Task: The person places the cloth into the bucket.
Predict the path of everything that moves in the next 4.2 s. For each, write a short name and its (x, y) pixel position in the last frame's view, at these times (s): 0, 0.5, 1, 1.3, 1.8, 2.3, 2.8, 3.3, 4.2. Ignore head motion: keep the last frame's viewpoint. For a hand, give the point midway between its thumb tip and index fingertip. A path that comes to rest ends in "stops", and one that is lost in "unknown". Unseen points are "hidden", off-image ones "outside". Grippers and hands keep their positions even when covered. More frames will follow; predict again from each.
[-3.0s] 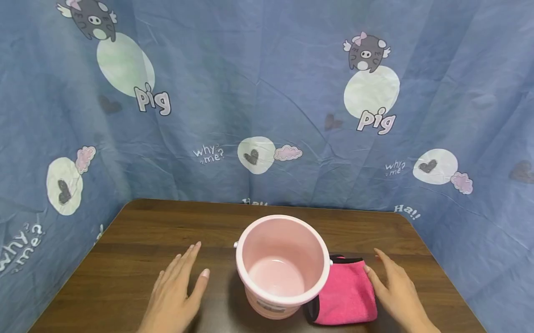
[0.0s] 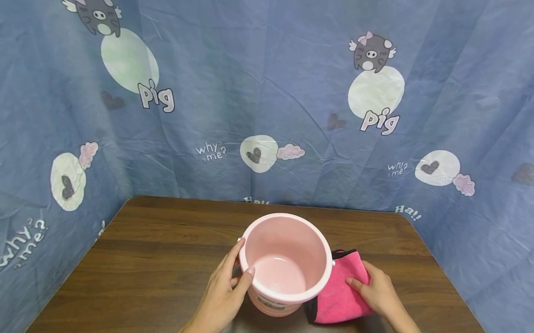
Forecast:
pink cloth with black trim: (340, 290) (344, 283) (356, 266) (364, 248) (365, 223) (321, 214) (281, 236) (285, 256) (288, 270)
right hand: (340, 272) (345, 264) (358, 247) (372, 230) (373, 208) (329, 195) (285, 214) (281, 242) (287, 256)

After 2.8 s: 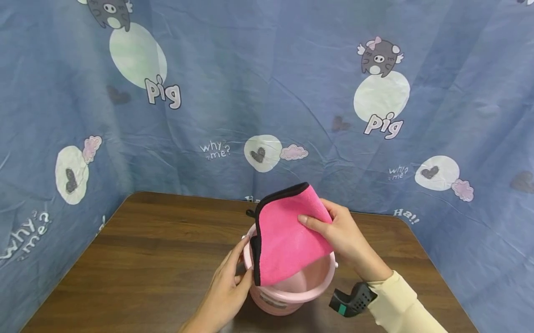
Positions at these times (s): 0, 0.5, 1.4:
pink cloth with black trim: (289, 235) (290, 256) (292, 270)
right hand: (292, 213) (286, 241) (291, 255)

